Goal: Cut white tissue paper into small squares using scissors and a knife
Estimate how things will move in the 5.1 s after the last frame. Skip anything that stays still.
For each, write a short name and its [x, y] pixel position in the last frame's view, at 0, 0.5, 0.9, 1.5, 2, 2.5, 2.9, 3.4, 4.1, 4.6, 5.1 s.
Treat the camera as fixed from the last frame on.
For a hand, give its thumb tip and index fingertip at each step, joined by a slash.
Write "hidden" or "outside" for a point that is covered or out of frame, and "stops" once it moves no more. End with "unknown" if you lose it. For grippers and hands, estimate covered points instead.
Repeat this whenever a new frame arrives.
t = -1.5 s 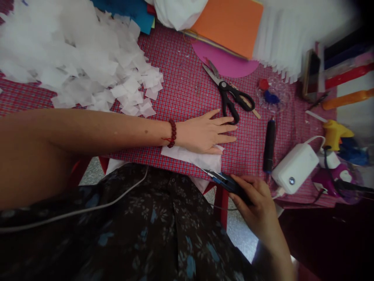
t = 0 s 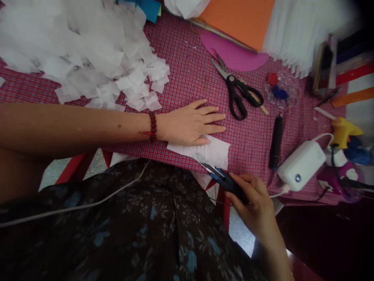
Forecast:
blue and black utility knife: [227, 181] [230, 170] [224, 177] [225, 175] [221, 170] [217, 178] [217, 171] [212, 178] [209, 167] [203, 177] [251, 160]
left hand: [208, 141]/[224, 132] [208, 142]/[225, 132] [208, 142]/[225, 133] [197, 134]/[213, 123] [197, 134]/[214, 124] [198, 135]/[214, 124] [197, 134]/[213, 123] [198, 134]/[214, 125] [198, 134]/[215, 124] [199, 134]/[215, 125] [203, 124]/[214, 111]
right hand: [228, 189]/[227, 171] [225, 175]/[224, 158] [227, 185]/[225, 169] [225, 180]/[225, 167] [215, 171]/[217, 162] [219, 186]/[219, 173] [214, 175]/[214, 164] [216, 185]/[215, 172] [207, 172]/[206, 159] [206, 185]/[204, 171] [250, 175]/[256, 162]

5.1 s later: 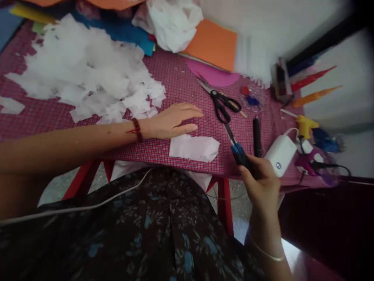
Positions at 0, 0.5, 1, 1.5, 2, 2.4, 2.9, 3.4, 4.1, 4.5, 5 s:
white tissue paper strip: [194, 148] [207, 150] [258, 154] [236, 153] [227, 141] [195, 154] [193, 149] [191, 149] [192, 150] stops
irregular white tissue paper piece: hidden hidden [197, 148] [189, 88] stops
left hand: [199, 128]/[205, 118] [196, 154]/[214, 135] [184, 143]/[180, 145] [227, 136]/[242, 115] [216, 139]/[213, 140] [176, 154]/[181, 155] [176, 149]/[169, 153] [173, 147]/[167, 151] [161, 153]/[176, 154] [187, 144]/[187, 140] [184, 143]/[181, 145]
right hand: [241, 167]/[244, 156] [203, 161]/[210, 144] [261, 155]/[262, 152] [249, 154]/[246, 152] [235, 149]/[227, 148] [212, 161]/[206, 158] [213, 152]/[212, 157] [209, 148]/[212, 154] [205, 177]/[212, 155] [240, 165]/[243, 150] [239, 158]/[244, 143]

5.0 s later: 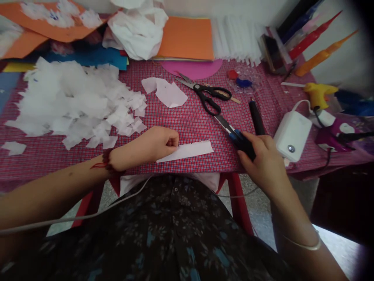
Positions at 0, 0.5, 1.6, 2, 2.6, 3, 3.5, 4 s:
blue and black utility knife: [238, 139] [228, 157] [225, 157] [225, 156] [219, 152] [217, 151] [218, 152] [218, 158]
white tissue paper strip: [186, 151] [177, 142] [187, 143] [190, 144] [193, 143] [187, 142] [177, 145] [176, 146]
left hand: [173, 147]/[171, 150] [175, 139]/[173, 135] [184, 140]/[189, 141] [188, 151]/[184, 154] [191, 145]/[185, 148] [188, 134]/[182, 137] [193, 136]/[188, 137] [194, 136]/[188, 135]
right hand: [240, 150]/[242, 132] [233, 168]/[228, 148] [232, 167]/[225, 150] [233, 166]/[225, 149] [228, 159]/[218, 145] [226, 158]/[217, 145] [225, 156]/[216, 145] [228, 166]/[220, 152]

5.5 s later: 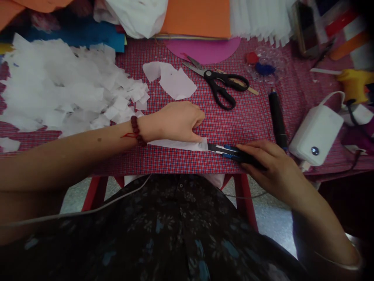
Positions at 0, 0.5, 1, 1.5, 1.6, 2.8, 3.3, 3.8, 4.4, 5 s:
blue and black utility knife: [235, 154] [230, 153] [226, 151] [227, 153] [227, 154] [235, 156] [232, 155] [227, 154] [227, 167] [238, 176]
left hand: [203, 138]/[192, 131] [205, 139]/[194, 131] [207, 138]/[195, 129] [204, 140]/[193, 130] [204, 140]/[194, 130] [205, 136]/[201, 130] [211, 139]/[201, 133] [211, 140]/[201, 133] [211, 139]/[201, 134] [207, 139]/[196, 137]
right hand: [243, 162]/[233, 147] [240, 160]/[228, 145] [236, 160]/[225, 144] [235, 162]/[226, 146] [236, 163]/[226, 147] [244, 163]/[233, 149] [241, 163]/[231, 148] [238, 164]/[226, 149] [234, 177]/[226, 159] [246, 189]/[239, 170]

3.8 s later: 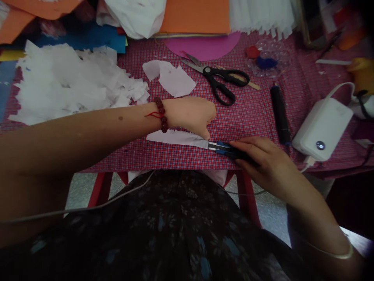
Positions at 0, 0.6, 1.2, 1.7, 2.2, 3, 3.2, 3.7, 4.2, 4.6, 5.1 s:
blue and black utility knife: [227, 150] [227, 162] [238, 171] [237, 165] [232, 159] [233, 159] [234, 160] [232, 160] [222, 157] stops
white tissue paper strip: [178, 138] [179, 139] [184, 144] [186, 143] [178, 144] [189, 148] [191, 148] [192, 152] [190, 147] [186, 152] [191, 151]
left hand: [210, 136]/[201, 130] [210, 135]/[201, 130] [206, 134]/[196, 133] [178, 139]/[176, 145] [173, 139]/[166, 145] [186, 149]/[185, 140] [190, 145]/[192, 141] [187, 159]/[187, 161] [191, 139]/[194, 137] [203, 144]/[196, 139] [204, 137]/[213, 119]
right hand: [238, 159]/[225, 144] [234, 173]/[226, 155] [246, 185]/[239, 165] [244, 176]/[239, 159] [239, 169]/[231, 152] [244, 169]/[235, 152] [245, 171]/[236, 155] [243, 171]/[234, 155] [231, 167]/[222, 153] [232, 165]/[221, 153] [234, 168]/[221, 154]

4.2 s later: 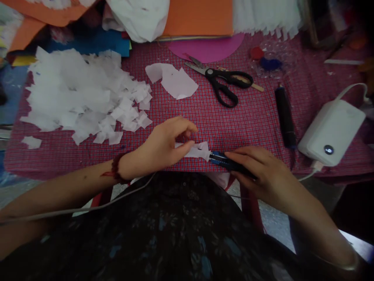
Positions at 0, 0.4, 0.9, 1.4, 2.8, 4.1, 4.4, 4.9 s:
blue and black utility knife: [223, 160] [223, 161] [224, 163] [232, 168] [225, 161] [221, 157] stops
white tissue paper strip: [191, 150] [186, 154] [192, 153] [189, 152] [186, 150] [178, 148] [178, 150] [168, 152]
left hand: [191, 141]/[195, 140] [204, 147]/[197, 141] [205, 139]/[214, 121] [209, 138]/[213, 121] [180, 152]/[185, 148] [153, 150]/[150, 149] [155, 153]/[151, 156] [144, 160]/[151, 141]
right hand: [233, 170]/[223, 155] [234, 169]/[222, 156] [236, 171]/[222, 157] [245, 177]/[231, 161] [236, 170]/[224, 155] [229, 166]/[218, 152] stops

